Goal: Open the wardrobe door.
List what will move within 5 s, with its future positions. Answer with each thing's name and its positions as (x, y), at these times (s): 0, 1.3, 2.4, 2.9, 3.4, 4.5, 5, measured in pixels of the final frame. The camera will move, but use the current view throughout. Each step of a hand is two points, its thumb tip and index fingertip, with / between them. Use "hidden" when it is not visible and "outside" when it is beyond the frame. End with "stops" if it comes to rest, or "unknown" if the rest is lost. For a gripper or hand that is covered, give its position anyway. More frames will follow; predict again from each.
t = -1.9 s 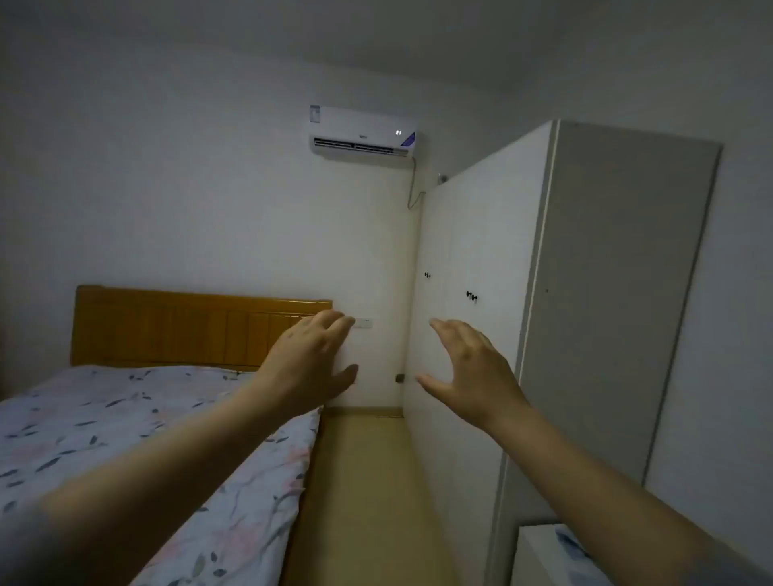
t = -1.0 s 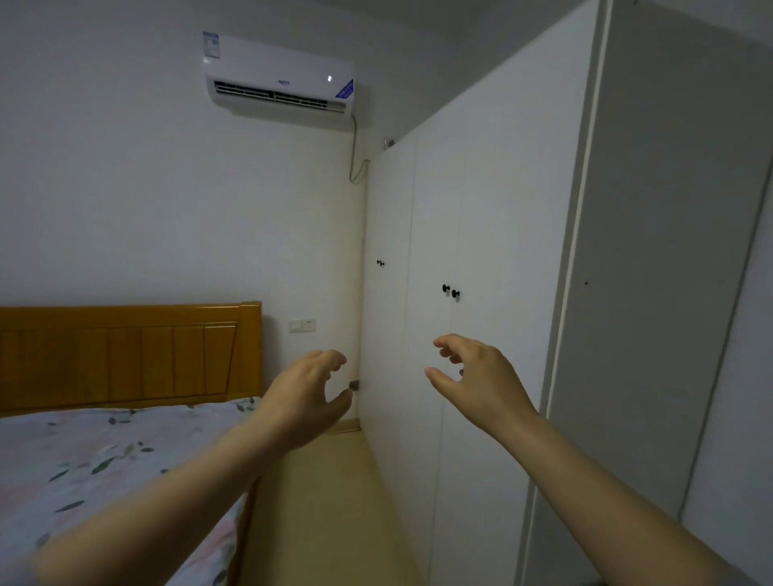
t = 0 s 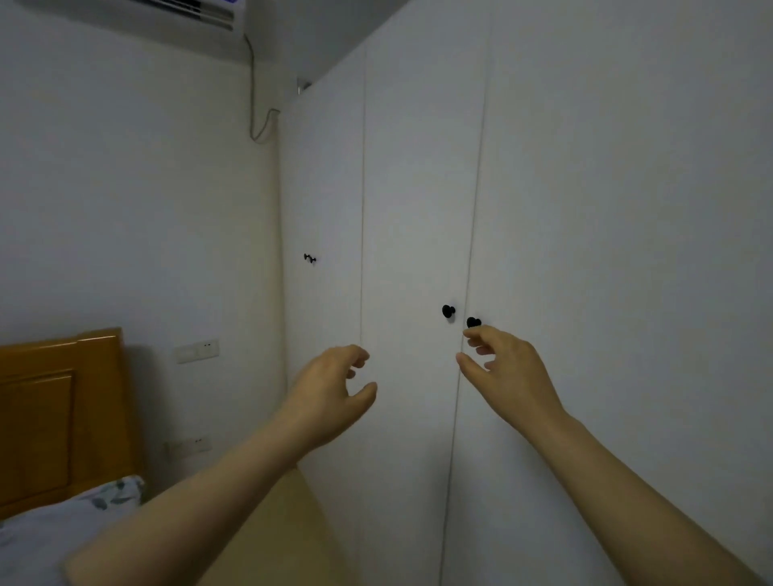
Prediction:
white wardrobe door with black knob: (616, 326) (616, 326) (563, 330) (504, 334) (489, 344) (420, 368) (430, 447)
left hand: (376, 378)/(369, 349) (424, 326)/(435, 313) (438, 302)/(448, 293) (440, 287)/(441, 303) (433, 289)/(443, 298) (445, 406)/(458, 408) (466, 482)/(473, 484)
right hand: (458, 355)/(464, 333) (454, 324)/(469, 308) (448, 335)/(459, 323) (420, 343)/(439, 326) (425, 371)/(461, 354) (380, 435)/(428, 404) outside

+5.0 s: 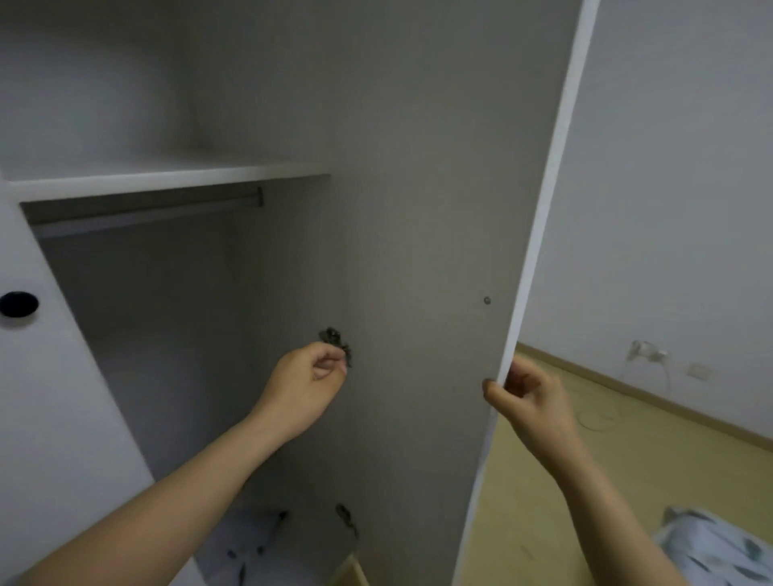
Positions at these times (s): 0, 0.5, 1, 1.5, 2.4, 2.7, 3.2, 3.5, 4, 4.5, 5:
white wardrobe door with black knob: (429, 296) (457, 280) (398, 239) stops
white wardrobe door with black knob: (54, 423) (54, 423) (54, 423) (54, 423) outside outside outside outside hidden hidden hidden
left hand: (342, 365)/(347, 358) (384, 367)/(385, 359) (298, 390)/(304, 382) (94, 367)/(93, 342) (52, 308)/(29, 301) (21, 350)/(4, 356) outside outside unknown
right hand: (484, 387)/(467, 363) (529, 352)/(522, 327) (395, 369)/(398, 354) (239, 340)/(234, 325) (223, 341)/(217, 325) (197, 353)/(187, 339) (34, 496)/outside outside outside unknown

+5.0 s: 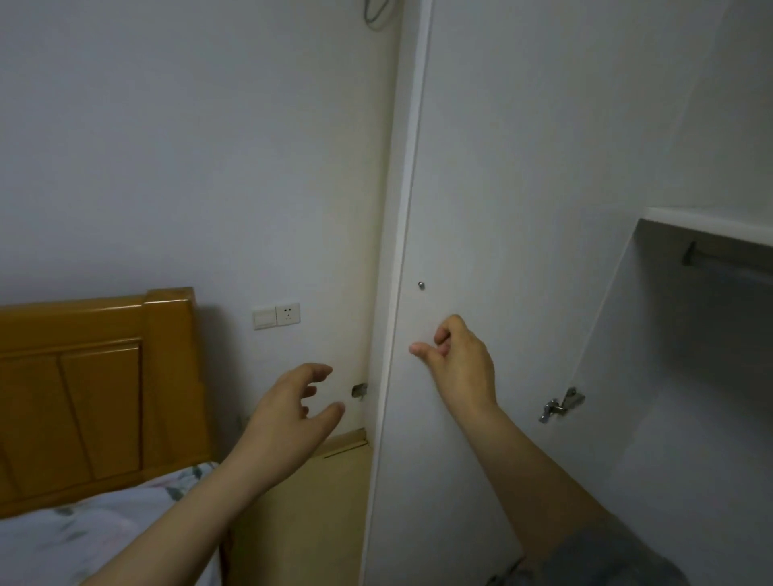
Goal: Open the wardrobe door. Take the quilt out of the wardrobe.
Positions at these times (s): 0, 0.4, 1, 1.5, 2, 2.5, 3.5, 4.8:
white wardrobe door with black knob: (501, 290) (501, 321) stops
pale floral quilt: (507, 576) (507, 576) (507, 576) (507, 576) (507, 576) (507, 576) (507, 576) outside
left hand: (342, 395)/(335, 358) (383, 396)/(382, 366) (606, 480)/(600, 447) outside (672, 522)/(666, 499) outside outside outside
right hand: (414, 340)/(438, 340) (430, 357)/(447, 349) (750, 492)/(752, 487) outside outside outside outside outside

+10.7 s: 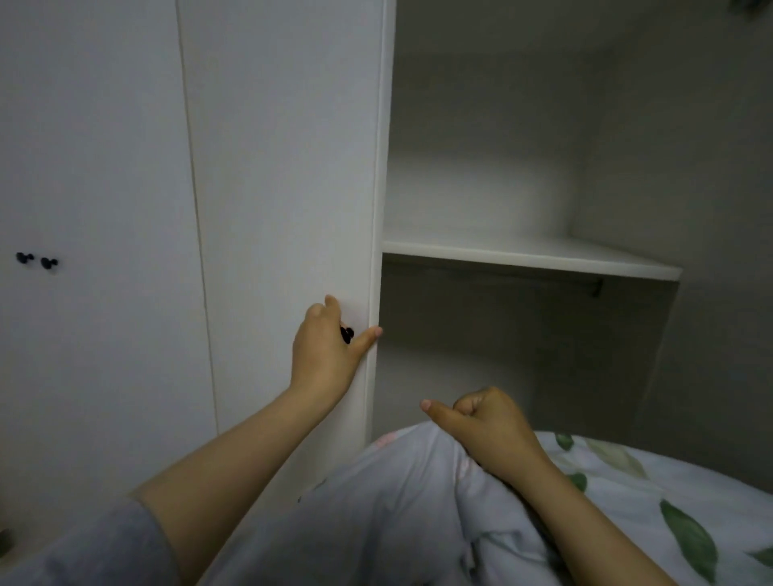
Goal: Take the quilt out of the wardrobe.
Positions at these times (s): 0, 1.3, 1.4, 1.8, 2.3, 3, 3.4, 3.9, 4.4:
white wardrobe door with black knob: (722, 338) (722, 338) (722, 338) (722, 338) (722, 338) (722, 338) (722, 338) outside (727, 486)
white wardrobe door with black knob: (290, 284) (305, 275) (305, 278) (319, 292) stops
pale floral quilt: (447, 514) (449, 464) (447, 467) (412, 472) (386, 549) outside (487, 582) outside (362, 551)
left hand: (378, 323)/(340, 314) (402, 312)/(373, 277) (404, 309)/(378, 282) (395, 379)/(387, 369) (392, 420)/(356, 458) (586, 539)/(540, 558) outside outside (496, 578)/(447, 574)
right hand: (424, 403)/(482, 432) (447, 376)/(487, 407) (446, 374)/(485, 409) (451, 371)/(476, 420) (448, 435)/(464, 498) outside outside outside outside

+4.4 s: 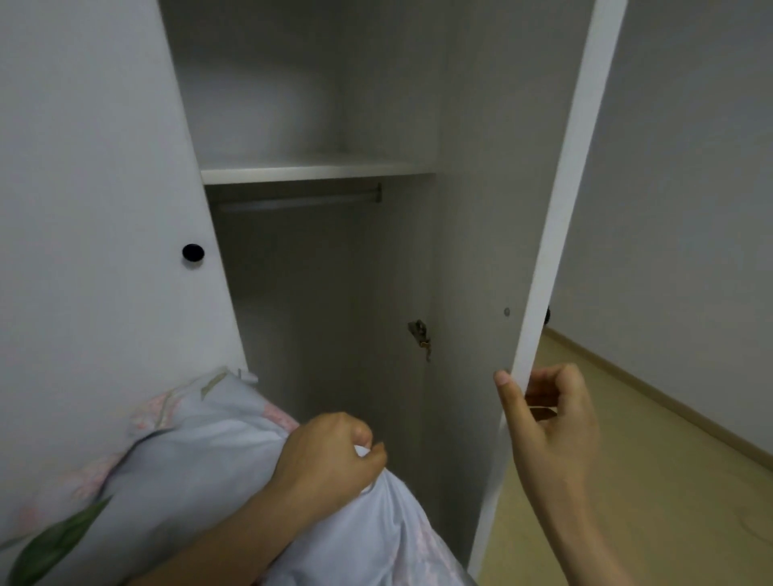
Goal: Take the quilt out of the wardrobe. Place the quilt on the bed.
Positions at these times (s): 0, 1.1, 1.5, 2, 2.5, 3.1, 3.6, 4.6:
white wardrobe door with black knob: (489, 296) (329, 238) (304, 199) (304, 199) (304, 199) hidden hidden hidden
pale floral quilt: (266, 489) outside (13, 475) (47, 473) outside hidden hidden hidden
left hand: (381, 432)/(346, 454) (140, 407)/(90, 445) (152, 367)/(109, 399) (148, 371)/(121, 400) outside unknown
right hand: (501, 372)/(522, 391) (234, 318)/(249, 317) (220, 306)/(236, 297) (211, 305)/(222, 293) (68, 448)/(78, 461) unknown

